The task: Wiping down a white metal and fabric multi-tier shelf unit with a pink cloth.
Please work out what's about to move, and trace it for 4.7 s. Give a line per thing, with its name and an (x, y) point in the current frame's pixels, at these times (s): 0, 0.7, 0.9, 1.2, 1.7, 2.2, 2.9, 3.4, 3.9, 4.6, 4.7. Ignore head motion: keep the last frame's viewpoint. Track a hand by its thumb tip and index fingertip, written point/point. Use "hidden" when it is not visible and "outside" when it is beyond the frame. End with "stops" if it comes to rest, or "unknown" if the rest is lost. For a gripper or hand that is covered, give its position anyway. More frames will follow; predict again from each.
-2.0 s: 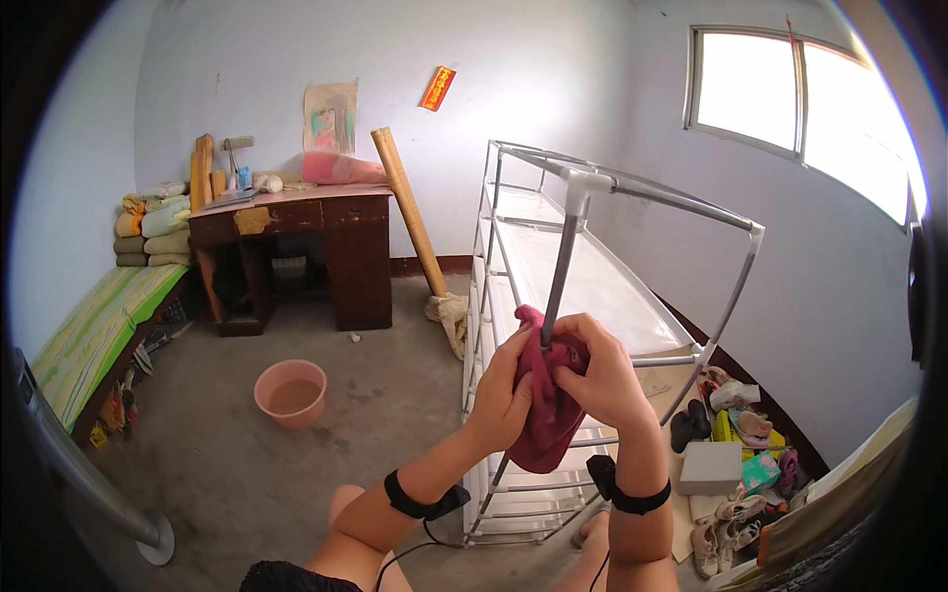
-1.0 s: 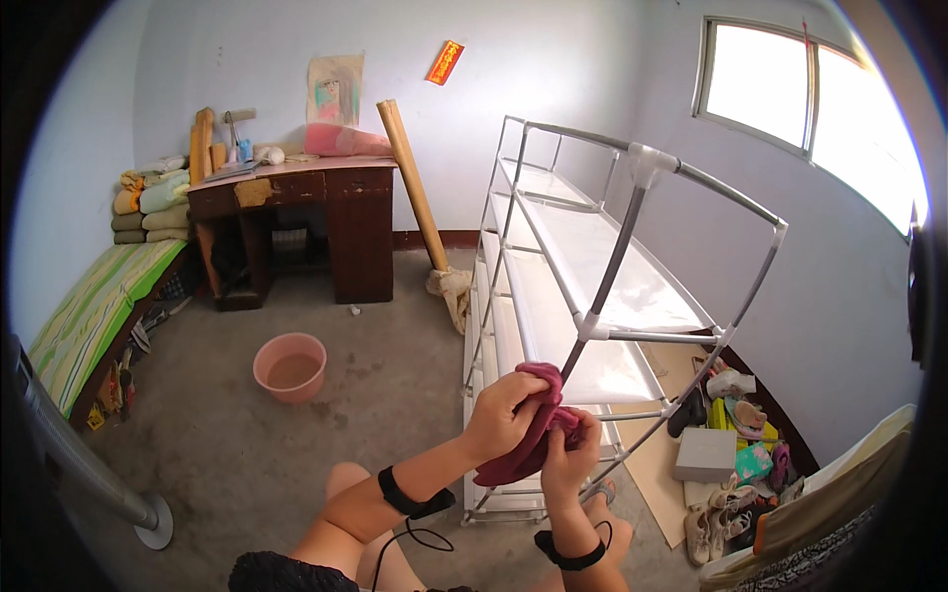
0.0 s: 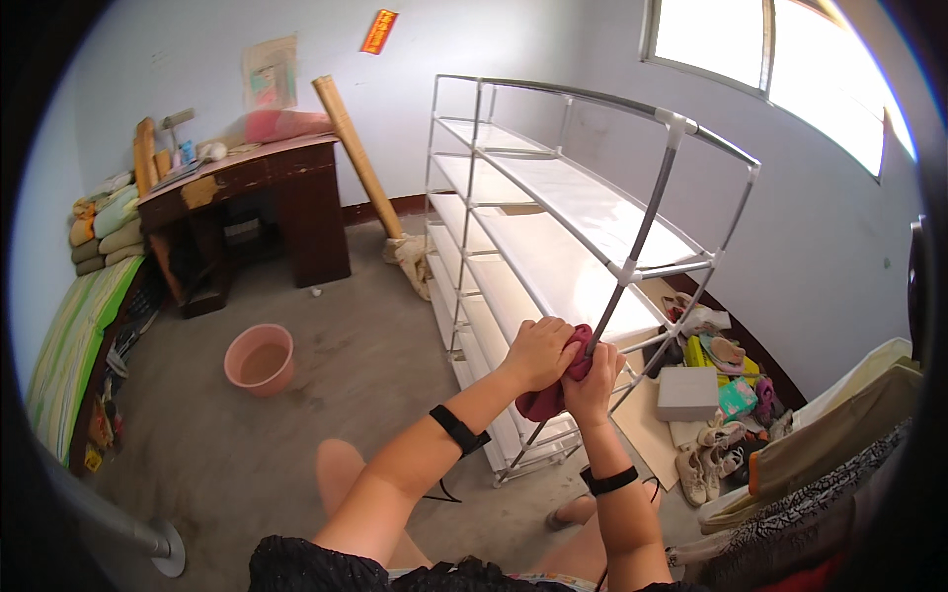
dark pink cloth: (557, 382) (568, 400) (587, 416) (617, 421) (634, 385) (656, 363) (694, 301) (719, 301) (746, 264) (747, 296) (745, 294)
white metal and fabric shelf unit: (545, 274) (559, 258) (552, 266) (536, 268) (517, 245) (550, 237) (582, 206) (607, 169) (616, 144) stops
left hand: (572, 347)/(571, 336) (545, 303)/(545, 294) (562, 319)/(556, 312) (578, 344)/(570, 337) (572, 331)/(570, 321) (559, 313)/(568, 292) (620, 305)/(627, 281) (725, 235)/(723, 217) (694, 236)/(702, 225) (689, 246)/(695, 229) (688, 245)/(694, 227)
right hand: (569, 364)/(584, 352) (598, 375)/(621, 366) (628, 383)/(645, 379) (659, 387)/(672, 385) (661, 355)/(672, 346) (677, 348)/(697, 331) (731, 282)/(748, 271) (724, 302)/(738, 295) (746, 266)/(767, 239) (783, 271)/(776, 271) (785, 269)/(773, 269)

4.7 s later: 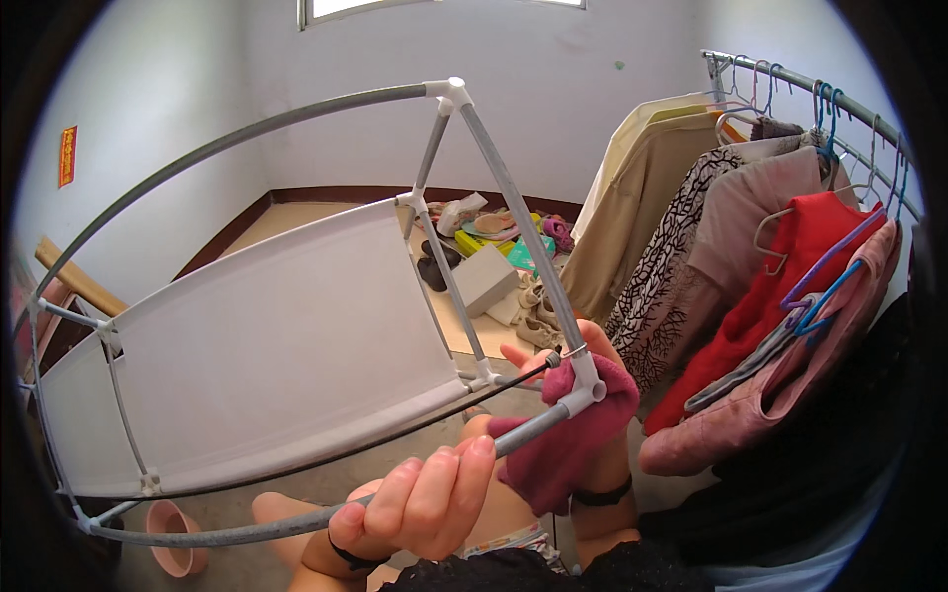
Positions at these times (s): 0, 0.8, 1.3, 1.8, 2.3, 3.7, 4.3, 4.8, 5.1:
dark pink cloth: (569, 438) (457, 391) (455, 362) (473, 416) (432, 339) (249, 380) (167, 412) (176, 415) (160, 397)
white metal and fabric shelf unit: (259, 348) (248, 325) (250, 322) (242, 313) (220, 316) (145, 348) (136, 342) (137, 339) (129, 322)
left hand: (470, 442)/(471, 440) (422, 368)/(422, 351) (421, 386)/(441, 370) (409, 347)/(428, 324) (232, 397)/(220, 382) (146, 391)/(140, 389) (169, 402)/(144, 383) (178, 401)/(143, 376) (161, 402)/(145, 379)
right hand: (610, 380)/(576, 333) (458, 366)/(459, 342) (461, 341)/(478, 335) (462, 332)/(473, 310) (463, 276)/(469, 261) (238, 347)/(214, 330) (168, 380)/(150, 366) (161, 379)/(145, 365) (159, 384)/(144, 369)

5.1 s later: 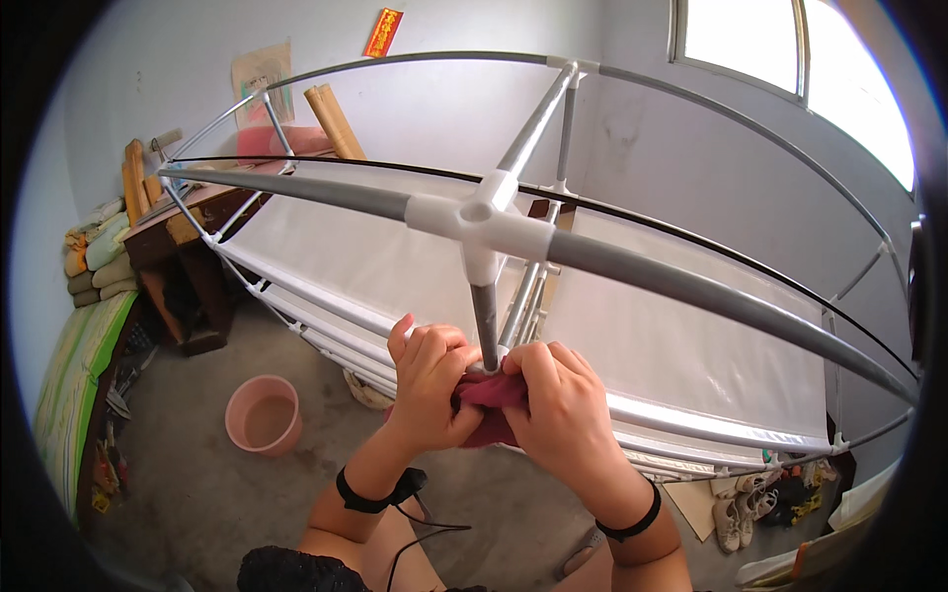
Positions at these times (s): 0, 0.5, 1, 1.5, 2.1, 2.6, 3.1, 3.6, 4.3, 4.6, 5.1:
dark pink cloth: (492, 403) (477, 401) (473, 388) (474, 404) (476, 400) (471, 397) (481, 405) (471, 406) (470, 405) (470, 401) (464, 406)
white metal and fabric shelf unit: (518, 281) (523, 282) (535, 287) (536, 288) (530, 275) stops
left hand: (474, 396)/(478, 357) (421, 381)/(414, 361) (464, 388)/(474, 361) (473, 392)/(481, 350) (472, 384)/(485, 355) (468, 392)/(488, 352) (481, 373)/(495, 349) (483, 402)/(476, 360) (483, 384)/(486, 357) (473, 399)/(489, 363) (479, 385)/(481, 356)
right hand: (510, 392)/(514, 368) (523, 399)/(533, 373) (528, 407)/(528, 385) (521, 407)/(514, 385) (533, 409)/(528, 392) (530, 415)/(534, 408) (515, 406)/(529, 389) (507, 411)/(524, 397) (520, 426)/(533, 415) (526, 428)/(530, 420) (508, 408)/(501, 378)

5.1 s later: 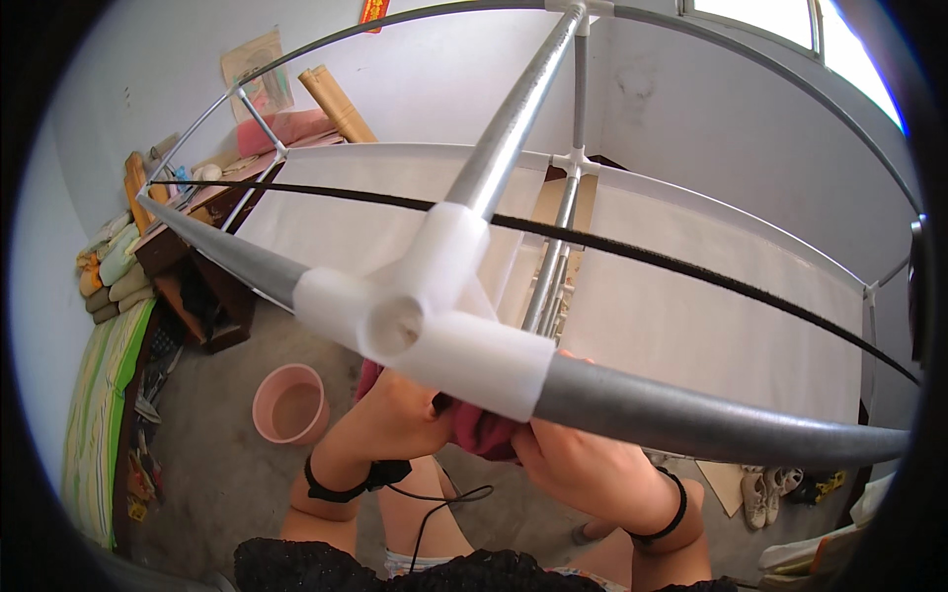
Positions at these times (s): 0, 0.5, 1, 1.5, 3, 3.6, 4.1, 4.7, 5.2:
dark pink cloth: (474, 426) (463, 399) (477, 408) (465, 393) (468, 382) (468, 380) (482, 373) (482, 375) (505, 389)
white metal and fabric shelf unit: (545, 274) (526, 291) (538, 289) (534, 292) (522, 284) (531, 276) (528, 267) (532, 276) (535, 289)
left hand: (490, 403)/(491, 368) (477, 387)/(489, 367) (479, 396)/(491, 374) (482, 388)/(485, 363) (480, 378)/(483, 351) (475, 383)/(481, 345) (488, 371)/(482, 343) (476, 385)/(465, 377) (516, 379)/(516, 358)
right hand: (525, 425)/(516, 393) (515, 413)/(524, 411) (531, 415)/(545, 406) (512, 424)/(524, 432) (506, 429)/(506, 427) (520, 414)/(523, 406) (528, 405)/(533, 431) (517, 395)/(529, 378) (541, 406)/(543, 385)

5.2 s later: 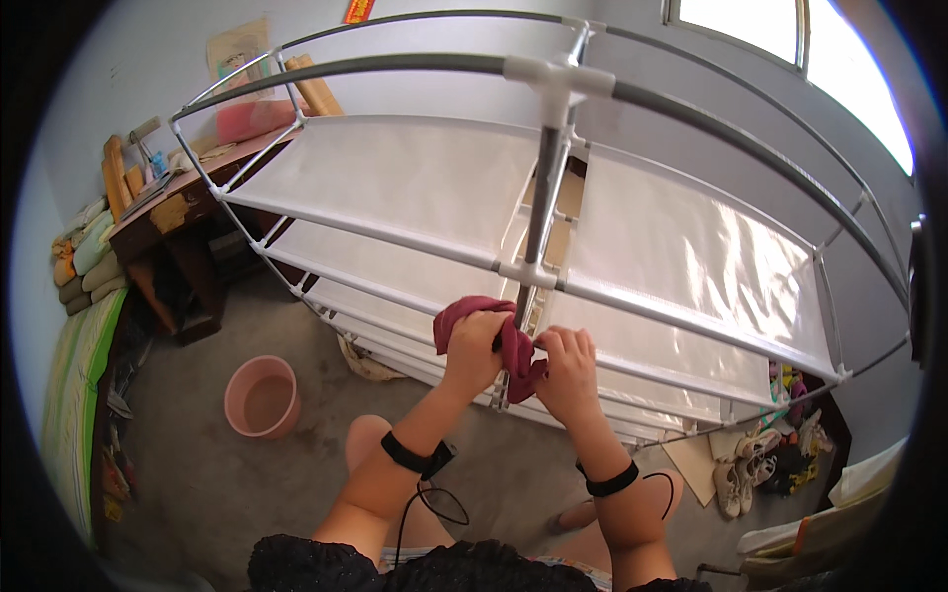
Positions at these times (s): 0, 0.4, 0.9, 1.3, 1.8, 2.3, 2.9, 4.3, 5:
dark pink cloth: (507, 346) (494, 340) (500, 349) (509, 343) (524, 349) (510, 350) (525, 356) (513, 347) (514, 339)
left hand: (517, 337)/(517, 315) (492, 337)/(499, 314) (501, 335)/(501, 316) (504, 339)/(501, 306) (433, 332)/(436, 304) (495, 354)/(502, 327) (504, 348)/(504, 309) (504, 334)/(512, 314) (497, 328)/(512, 309)
right hand: (540, 363)/(542, 340) (547, 359)/(548, 333) (538, 366)/(545, 341) (543, 357)/(547, 349) (602, 325)/(606, 315) (551, 315)/(560, 314) (520, 322)/(519, 320) (519, 337)/(523, 327) (528, 328)/(531, 310)

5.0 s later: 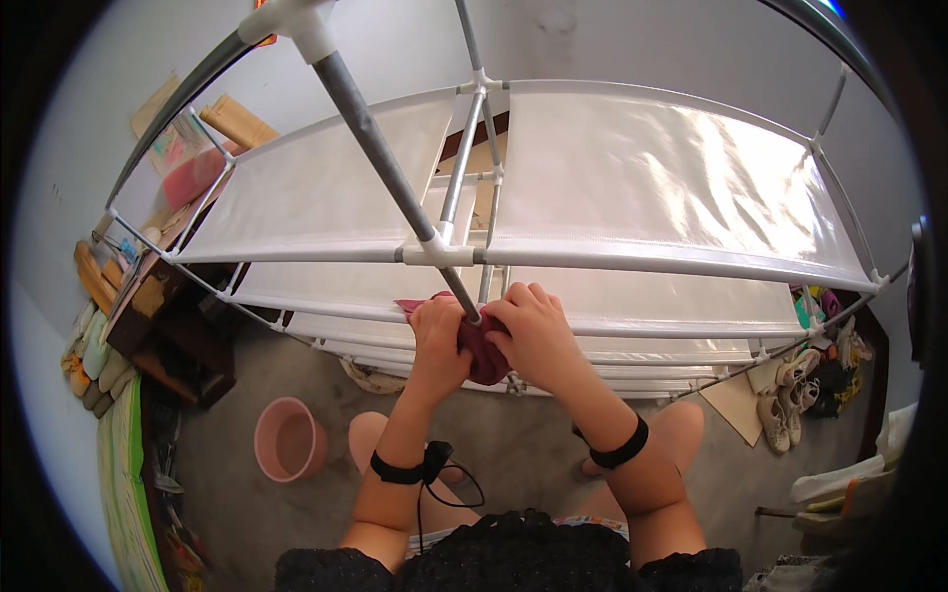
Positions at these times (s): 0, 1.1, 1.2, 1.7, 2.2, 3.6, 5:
left hand: (462, 340)/(469, 316) (471, 335)/(475, 311) (471, 333)/(475, 309) (469, 337)/(477, 311) (460, 345)/(471, 314) (468, 310)/(471, 290) (461, 305)/(450, 305)
right hand: (493, 333)/(490, 312) (501, 348)/(501, 326) (507, 345)/(505, 325) (522, 340)/(512, 321) (499, 339)/(495, 316) (521, 343)/(490, 315) (507, 335)/(504, 309)

